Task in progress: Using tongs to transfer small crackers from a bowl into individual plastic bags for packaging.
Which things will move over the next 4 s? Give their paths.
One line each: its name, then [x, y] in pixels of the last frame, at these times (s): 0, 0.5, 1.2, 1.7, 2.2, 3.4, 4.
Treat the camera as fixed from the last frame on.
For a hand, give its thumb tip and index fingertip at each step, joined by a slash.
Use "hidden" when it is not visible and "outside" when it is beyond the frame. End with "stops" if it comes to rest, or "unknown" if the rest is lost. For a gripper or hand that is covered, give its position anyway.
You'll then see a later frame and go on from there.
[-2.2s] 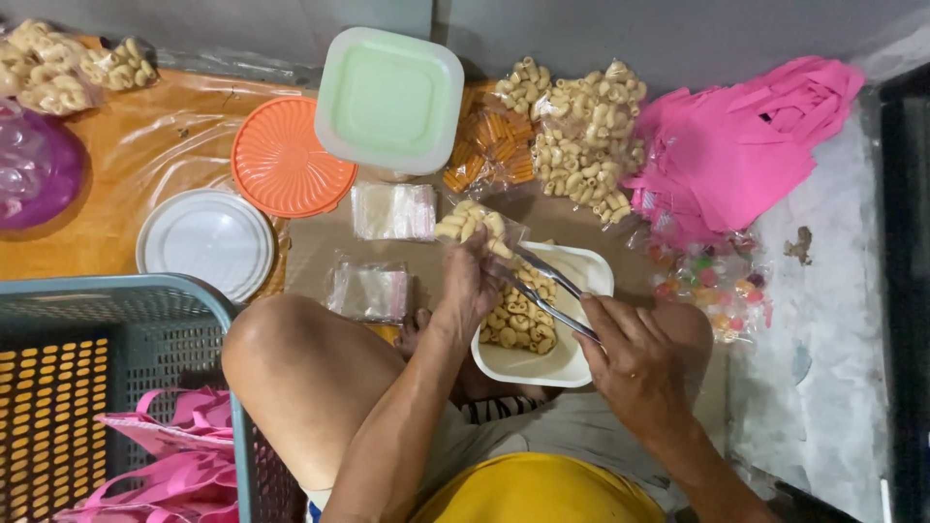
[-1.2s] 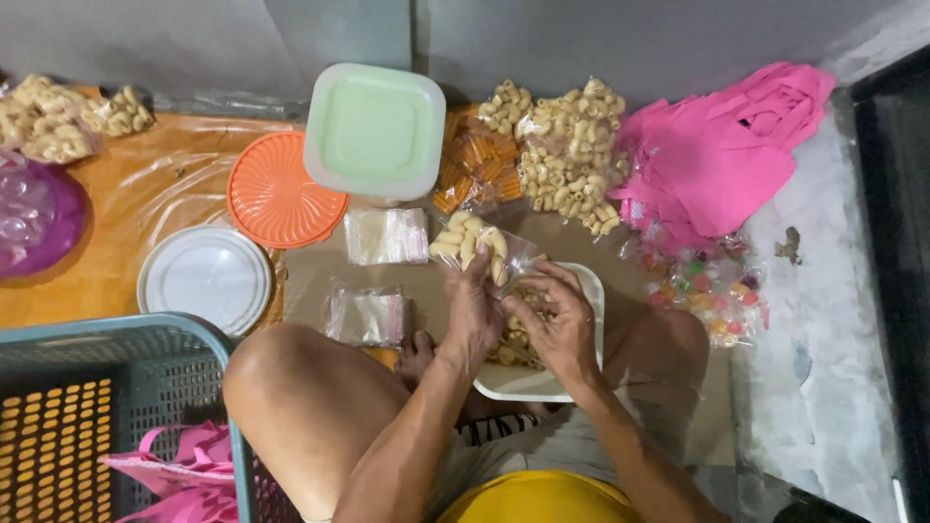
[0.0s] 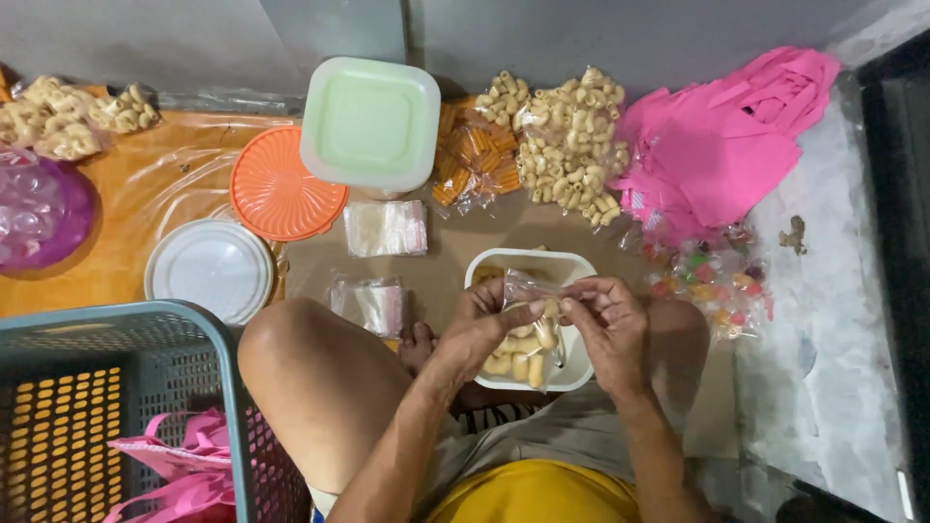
metal tongs: [558, 344] [558, 344] [558, 344] [558, 344] hidden [517, 331] [551, 306]
small clear bag of crackers: [523, 340] [526, 341] [521, 349] [534, 266] [474, 265] [454, 260] [446, 260]
left hand: [556, 305]/[548, 297] [538, 307]/[534, 306] [546, 309]/[542, 305] [474, 277]/[499, 259] [484, 255]/[476, 255] [469, 244]/[455, 251] [456, 250]/[450, 251]
right hand: [563, 303]/[574, 284] [571, 307]/[591, 287] [542, 318]/[550, 297] [580, 290]/[603, 278] [538, 296]/[546, 287] [545, 345]/[544, 328] [578, 342]/[573, 317]

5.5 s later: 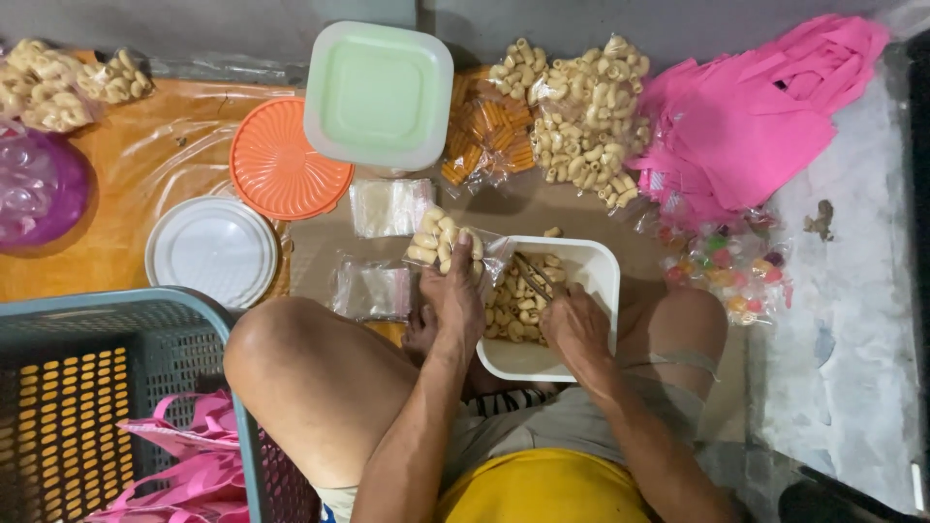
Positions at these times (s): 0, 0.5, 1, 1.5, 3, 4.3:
metal tongs: [535, 279] [538, 297] [552, 291] [550, 304] [553, 301] [587, 338]
small clear bag of crackers: [450, 245] [449, 243] [449, 241] [446, 241] [443, 250] [549, 332]
left hand: [464, 226]/[450, 235] [464, 222]/[453, 235] [462, 230]/[450, 239] [459, 227]/[444, 234] [441, 237]/[440, 241] [551, 288]/[547, 284]
right hand: [549, 313]/[557, 295] [552, 320]/[560, 302] [571, 321]/[581, 299] [544, 330]/[554, 324] [584, 342]/[585, 306] [580, 294]/[585, 279]

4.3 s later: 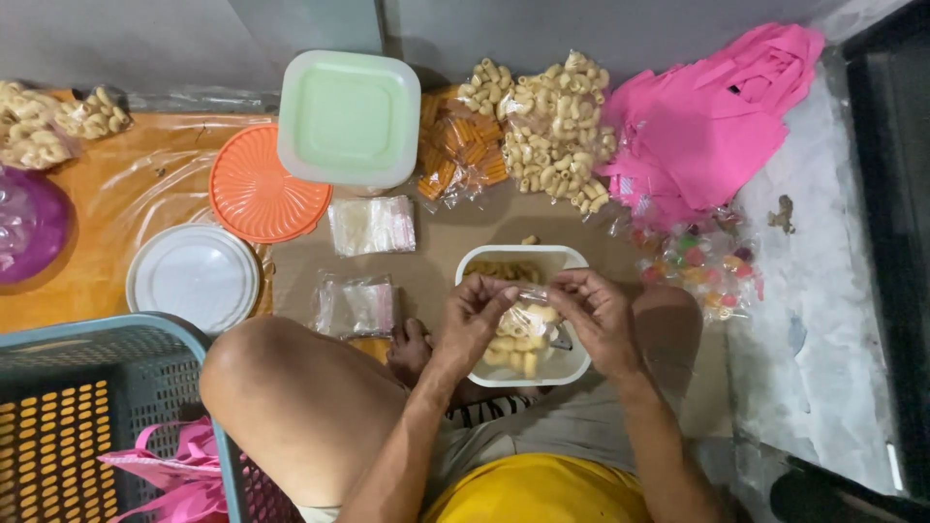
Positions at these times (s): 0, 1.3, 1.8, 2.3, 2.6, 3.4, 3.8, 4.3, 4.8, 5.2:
left hand: [519, 291]/[516, 288] [541, 302]/[521, 272] [540, 304]/[522, 273] [536, 302]/[521, 276] [538, 301]/[523, 279] [525, 293]/[511, 279] [527, 298]/[513, 281] [528, 300]/[526, 292] [533, 295]/[524, 288] [536, 298]/[519, 287]
right hand: [548, 296]/[552, 281] [551, 296]/[544, 299] [544, 297]/[537, 300] [551, 294]/[542, 296] [547, 297]/[542, 298] [550, 302]/[562, 291] [535, 307]/[546, 294] [534, 305]/[541, 296] [546, 305]/[557, 295] [546, 303]/[565, 290]

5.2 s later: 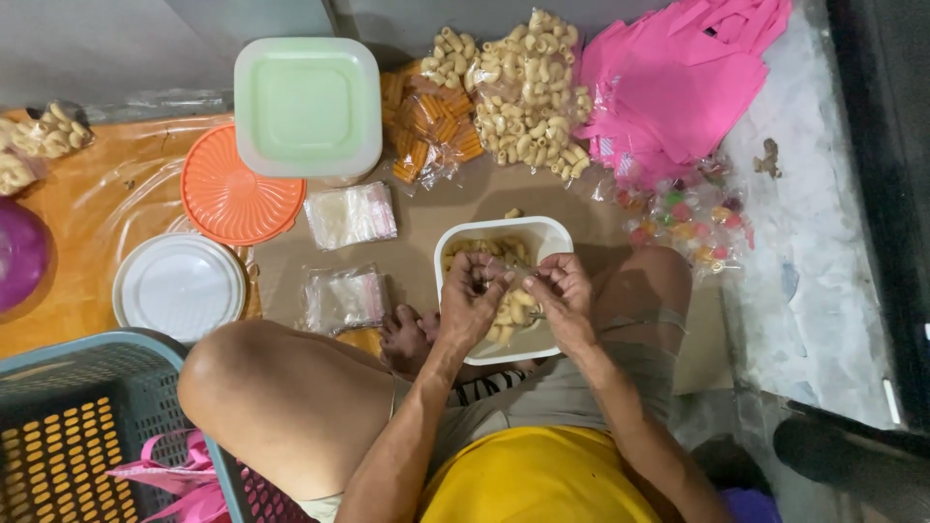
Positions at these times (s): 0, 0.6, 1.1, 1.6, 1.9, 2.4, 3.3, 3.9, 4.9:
small clear bag of crackers: [513, 308] [511, 310] [512, 308] [512, 314] [517, 313] [516, 316] [529, 283] [542, 313] [516, 308]
left hand: [513, 274]/[495, 264] [513, 279]/[498, 260] [511, 276]/[498, 258] [514, 283]/[498, 266] [516, 284]/[501, 270] [518, 289]/[506, 262] [523, 275]/[537, 287] [517, 285]/[527, 290] [509, 272]/[494, 253]
right hand: [525, 277]/[544, 262] [519, 280]/[535, 268] [528, 276]/[545, 264] [526, 279]/[541, 270] [539, 274]/[548, 271] [536, 274]/[550, 269] [535, 288]/[545, 292] [549, 271]/[560, 265] [541, 283]/[559, 266]

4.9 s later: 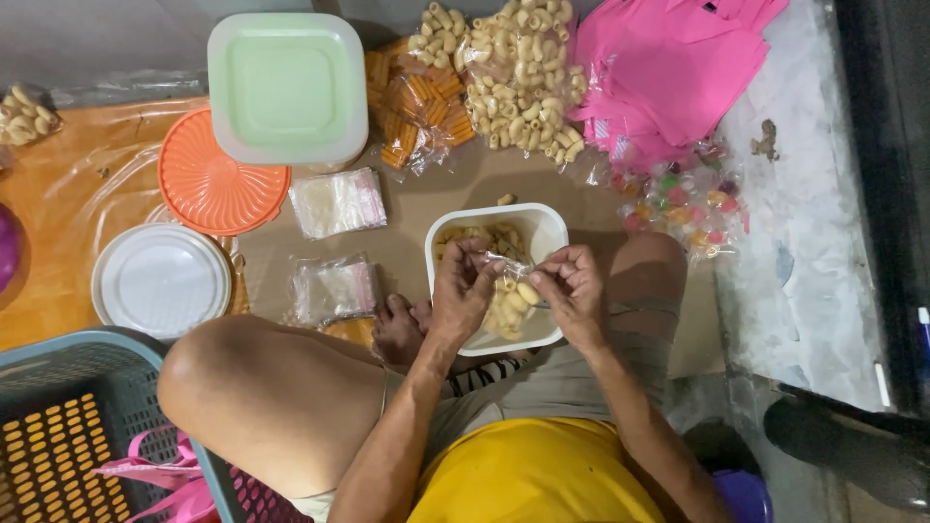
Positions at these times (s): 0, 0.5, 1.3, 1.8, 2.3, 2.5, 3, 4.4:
left hand: [501, 263]/[485, 244] [505, 267]/[504, 267] [510, 271]/[510, 275] stops
right hand: [533, 274]/[552, 257] [530, 274]/[544, 263] [521, 278]/[538, 267] [516, 276]/[532, 266] [516, 275]/[531, 267] [516, 276]/[534, 267] [520, 279]/[537, 268] [548, 277]/[558, 277]

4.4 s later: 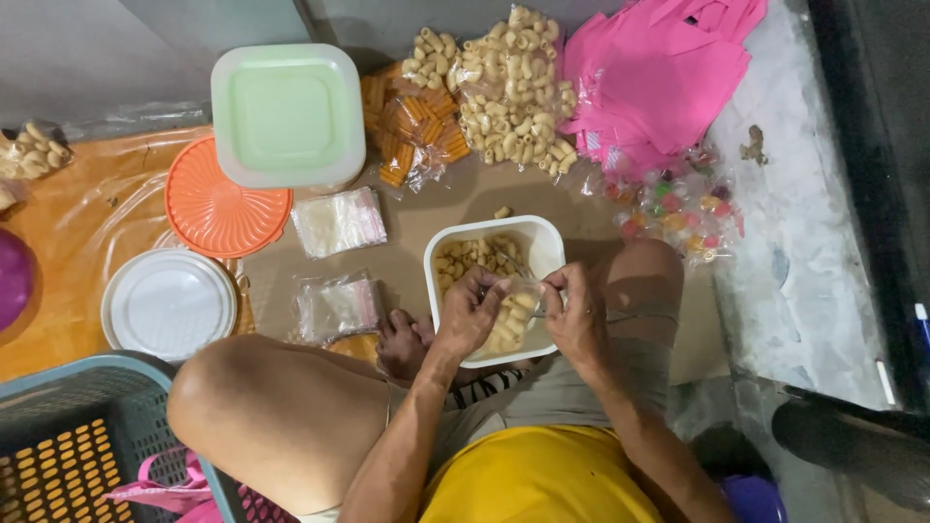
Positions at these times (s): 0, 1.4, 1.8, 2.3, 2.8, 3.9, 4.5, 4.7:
metal tongs: [526, 285] [526, 285] [526, 285] [526, 285] [526, 285] [516, 287] [520, 308] [498, 288]
small clear bag of crackers: [510, 317] [512, 305] [508, 303] [492, 289] [474, 59] stops
empty clear plastic bag: hidden hidden hidden hidden hidden [329, 219] [325, 216] [305, 216]
left hand: [504, 281]/[503, 285] [496, 283]/[477, 268] [487, 269]/[471, 262] [510, 281]/[484, 270] [399, 253]/[392, 249] [362, 217]/[346, 217] [320, 218]/[323, 226] [299, 224]/[305, 230]
right hand: [545, 284]/[556, 283] [551, 266]/[571, 267] [551, 257]/[567, 260] [490, 291]/[501, 278] [501, 205]/[532, 152] [515, 318]/[512, 289] [542, 322]/[534, 305] [521, 321]/[511, 284]

